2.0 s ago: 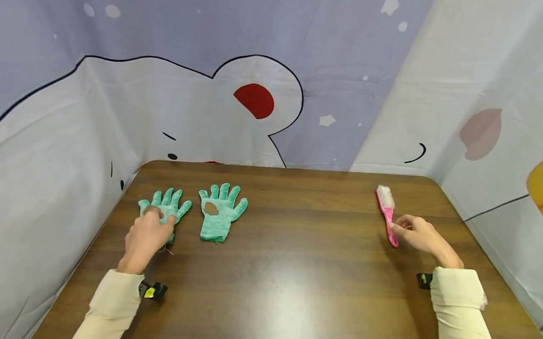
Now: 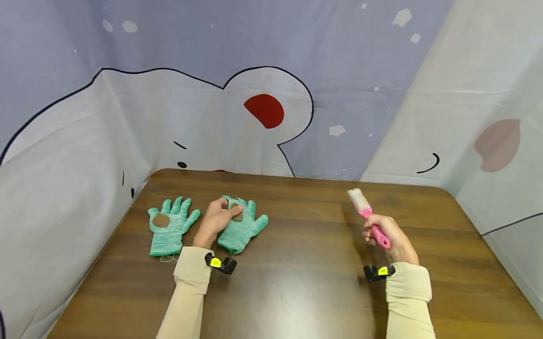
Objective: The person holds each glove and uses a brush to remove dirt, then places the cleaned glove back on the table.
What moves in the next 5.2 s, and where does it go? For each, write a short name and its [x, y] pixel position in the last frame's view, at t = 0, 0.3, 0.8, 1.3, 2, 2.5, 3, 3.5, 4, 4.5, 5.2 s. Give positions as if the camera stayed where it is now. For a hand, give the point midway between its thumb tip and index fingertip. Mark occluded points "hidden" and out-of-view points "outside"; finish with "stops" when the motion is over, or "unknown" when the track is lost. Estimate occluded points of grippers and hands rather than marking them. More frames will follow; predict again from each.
green knit glove: [241, 226] [256, 223] [270, 217] [277, 214] [280, 215] [282, 215] [284, 215] [290, 213] [289, 212] [280, 213] [285, 212]
pink brush with white bristles: [368, 217] [357, 203] [339, 202] [311, 210] [300, 217] [305, 217] [309, 215] [316, 210] [321, 211] [298, 218] [310, 212]
brown dirt patch: [237, 215] [251, 210] [261, 201] [269, 200] [279, 203] [281, 203] stops
left hand: [236, 208] [256, 205] [264, 202] [271, 201] [280, 209] [279, 207] [280, 206] [285, 208] [277, 208] [279, 205] [276, 209]
right hand: [364, 223] [345, 209] [334, 199] [307, 209] [292, 216] [296, 214] [301, 211] [307, 206] [314, 203] [291, 215] [302, 207]

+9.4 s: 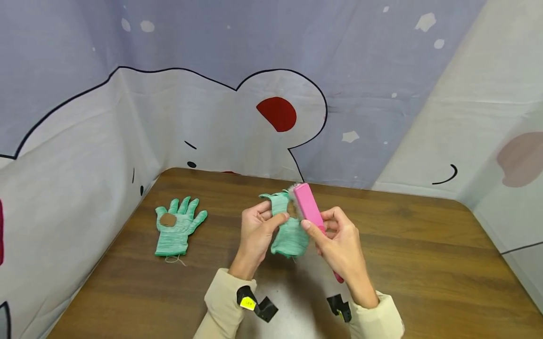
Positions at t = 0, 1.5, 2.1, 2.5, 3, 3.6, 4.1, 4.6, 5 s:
green knit glove: [288, 225] [285, 218] [286, 215] [282, 214] [282, 217] stops
left hand: [287, 210] [282, 197] [282, 196] [276, 194] [273, 196] [277, 195] [272, 193] [278, 196] [276, 196]

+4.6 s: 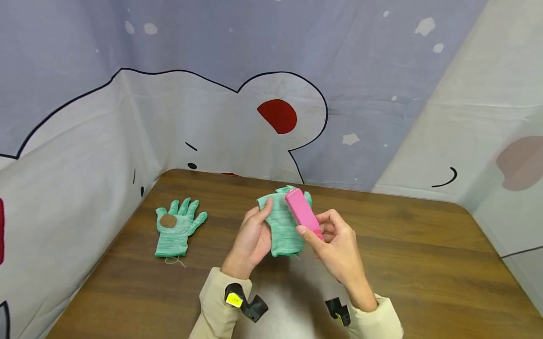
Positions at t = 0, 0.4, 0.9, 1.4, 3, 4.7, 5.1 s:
pink brush with white bristles: [312, 229] [318, 227] [328, 226] [336, 221] [302, 233] [293, 249] [293, 250]
right hand: [306, 225] [311, 223] [320, 221] [328, 218] [299, 231] [292, 251] [291, 252]

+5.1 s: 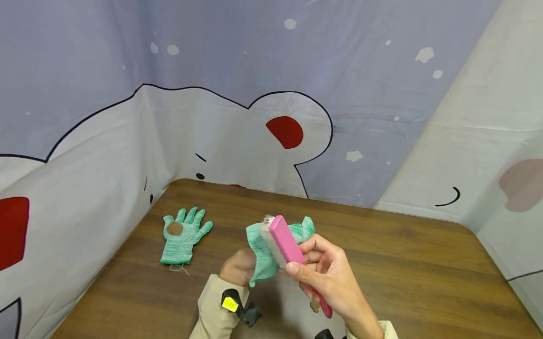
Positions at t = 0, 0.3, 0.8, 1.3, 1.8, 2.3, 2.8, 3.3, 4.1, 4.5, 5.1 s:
green knit glove: hidden [268, 248] [273, 237] [268, 254] [270, 243] [283, 233] [286, 224] [285, 222] [288, 223] [289, 224] [284, 220]
pink brush with white bristles: [296, 259] [295, 259] [317, 247] [326, 244] [320, 245] [306, 249] [309, 244] [320, 240] [312, 243] [317, 241] [320, 241]
right hand: [294, 261] [293, 261] [312, 246] [322, 242] [314, 242] [298, 242] [302, 239] [312, 235] [303, 238] [309, 237] [311, 236]

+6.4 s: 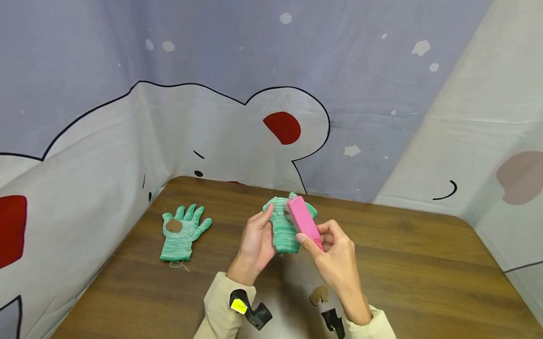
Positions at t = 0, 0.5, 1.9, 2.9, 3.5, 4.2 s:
green knit glove: [285, 223] [282, 221] [277, 220] [277, 219] [278, 222] [274, 219]
left hand: [281, 204] [277, 199] [274, 201] [270, 201] [274, 203] [265, 202]

